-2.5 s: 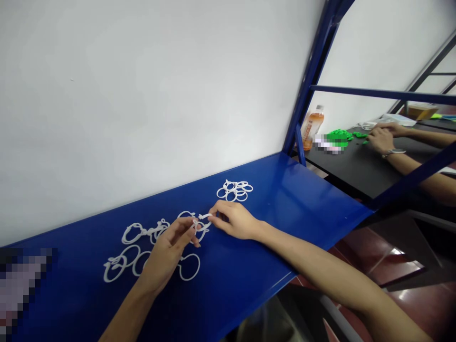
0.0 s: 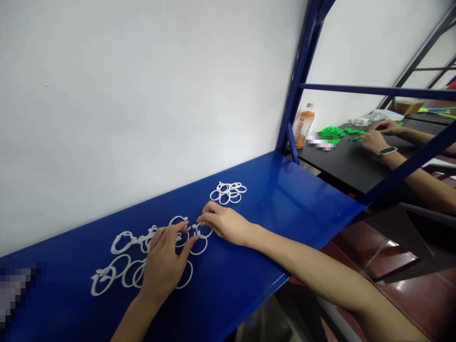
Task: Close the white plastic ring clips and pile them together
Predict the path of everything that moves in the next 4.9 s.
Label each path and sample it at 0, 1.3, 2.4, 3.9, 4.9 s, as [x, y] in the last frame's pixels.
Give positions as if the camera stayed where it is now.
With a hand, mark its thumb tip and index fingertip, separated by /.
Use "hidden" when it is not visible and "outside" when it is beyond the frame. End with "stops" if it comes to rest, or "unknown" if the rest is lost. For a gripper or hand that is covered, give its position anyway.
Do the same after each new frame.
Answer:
white plastic ring clip: [204, 229] [231, 192] hidden hidden hidden
left hand: [192, 236]/[187, 224] [202, 246]/[203, 248] [195, 236]/[194, 232] [191, 237]/[188, 239] [192, 237]/[192, 245]
right hand: [203, 223]/[198, 221] [228, 188]/[227, 189] [212, 211]/[216, 206] [198, 237]/[196, 235] [199, 257]/[191, 240]

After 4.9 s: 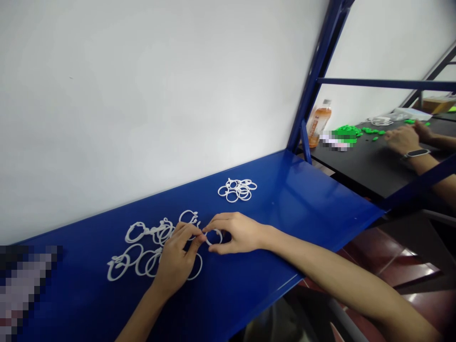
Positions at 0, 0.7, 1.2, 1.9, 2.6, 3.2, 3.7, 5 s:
white plastic ring clip: [213, 237] [233, 190] hidden hidden hidden hidden hidden hidden
white plastic ring clip: hidden hidden hidden [203, 227] [208, 217] [203, 227] [201, 230] [205, 240]
left hand: [203, 232]/[202, 240] [194, 229]/[192, 221] [197, 232]/[192, 221] [206, 235]/[201, 216] [193, 227]/[196, 215] [207, 233]/[202, 216] [207, 235]/[198, 225] [200, 231]/[199, 226]
right hand: [209, 252]/[202, 234] [228, 191]/[231, 194] [229, 190]/[229, 191] [211, 224]/[206, 219] [218, 214]/[215, 213] [212, 227]/[207, 219] [206, 228]/[209, 231] [207, 234]/[212, 234]

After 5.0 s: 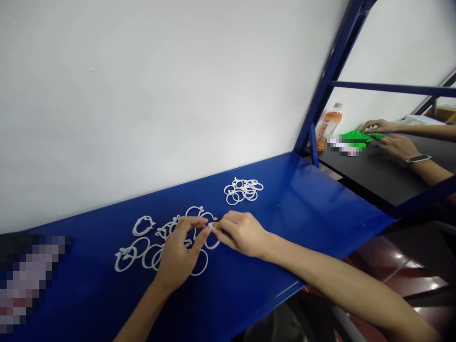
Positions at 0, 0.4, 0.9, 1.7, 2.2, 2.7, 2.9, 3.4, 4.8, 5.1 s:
white plastic ring clip: [212, 237] [215, 232] [228, 191] hidden hidden hidden hidden hidden hidden hidden
white plastic ring clip: [207, 220] [207, 220] [208, 224] [211, 219] [214, 230] [213, 226] [214, 234] [215, 248] [239, 201] [239, 204]
left hand: [207, 228]/[205, 224] [209, 229]/[209, 228] [206, 230]/[208, 230] [206, 225]/[205, 232] [206, 224]/[202, 222] [204, 223]/[201, 226] [207, 227]/[202, 226] [207, 233]/[207, 238] [200, 226]/[202, 220] [197, 224]/[200, 221]
right hand: [214, 231]/[218, 232] [218, 228]/[210, 227] [233, 185]/[232, 186] [215, 222]/[212, 213] [216, 224]/[213, 223] [210, 234]/[209, 225] [212, 227]/[212, 226] [212, 243]/[210, 245] [236, 204]/[239, 201] [242, 195]/[241, 197]

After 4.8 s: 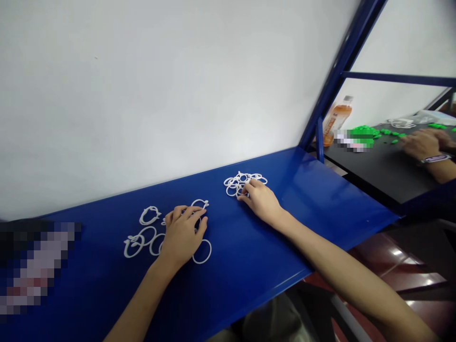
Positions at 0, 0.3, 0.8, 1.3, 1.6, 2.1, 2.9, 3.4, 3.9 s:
white plastic ring clip: [199, 206] [199, 208] [209, 213] [221, 227] [219, 218] [219, 226] [218, 218] [217, 205] [240, 172]
left hand: [205, 217]/[207, 212] [202, 215]/[205, 212] [205, 212]/[207, 198] [214, 218]/[215, 215] [214, 216]/[211, 215] [213, 220]/[209, 215] [213, 219]/[213, 214] [195, 207]/[198, 202] [192, 233]/[205, 221]
right hand: [240, 196]/[244, 194] [246, 189]/[245, 190] [233, 203]/[233, 196] [220, 221]/[220, 222] [220, 216]/[215, 208] [219, 220]/[219, 220] [220, 213]/[222, 209] [229, 204]/[228, 205] [249, 173]/[248, 174]

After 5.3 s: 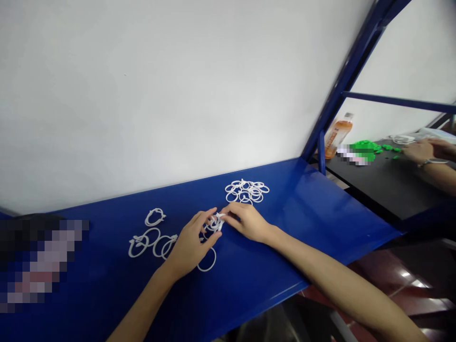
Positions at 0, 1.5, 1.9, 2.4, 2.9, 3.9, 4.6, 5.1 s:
white plastic ring clip: [216, 221] [217, 219] [218, 230] [219, 222] [216, 219] [255, 186] hidden hidden
left hand: [217, 230]/[217, 210] [210, 219]/[208, 226] [210, 223]/[210, 234] [216, 225]/[215, 225] [219, 230]/[218, 230] [207, 219]/[207, 223] [217, 223]/[215, 213] [213, 222]/[214, 210]
right hand: [222, 218]/[220, 218] [222, 227]/[218, 223] [224, 228]/[220, 230] [222, 221]/[223, 219] [223, 225]/[220, 222] [252, 182]/[251, 183] [226, 213]/[227, 218] [226, 214]/[223, 214]

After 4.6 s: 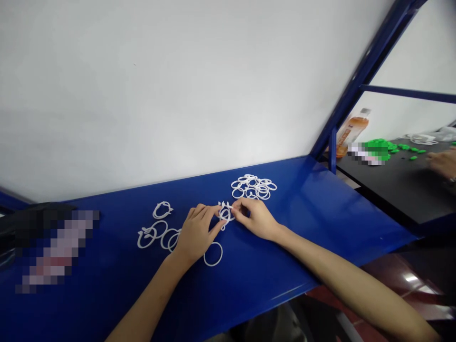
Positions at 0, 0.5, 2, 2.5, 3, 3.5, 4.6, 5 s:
white plastic ring clip: [227, 213] [234, 217] [232, 220] [230, 229] [227, 215] [225, 214] [259, 183] hidden
white plastic ring clip: [222, 217] [218, 215] [209, 208] [209, 208] [209, 208] [209, 208] [217, 213] [225, 213]
left hand: [223, 219]/[222, 209] [219, 218]/[221, 205] [222, 217]/[225, 208] [217, 215]/[222, 215] [225, 221]/[223, 221] [220, 218]/[225, 211] [218, 219]/[220, 222] [220, 218]/[225, 224]
right hand: [233, 209]/[234, 214] [233, 210]/[230, 210] [233, 210]/[230, 212] [229, 222]/[227, 224] [233, 222]/[225, 216] [234, 227]/[227, 226] [255, 182]/[255, 183] [230, 223]/[224, 217]

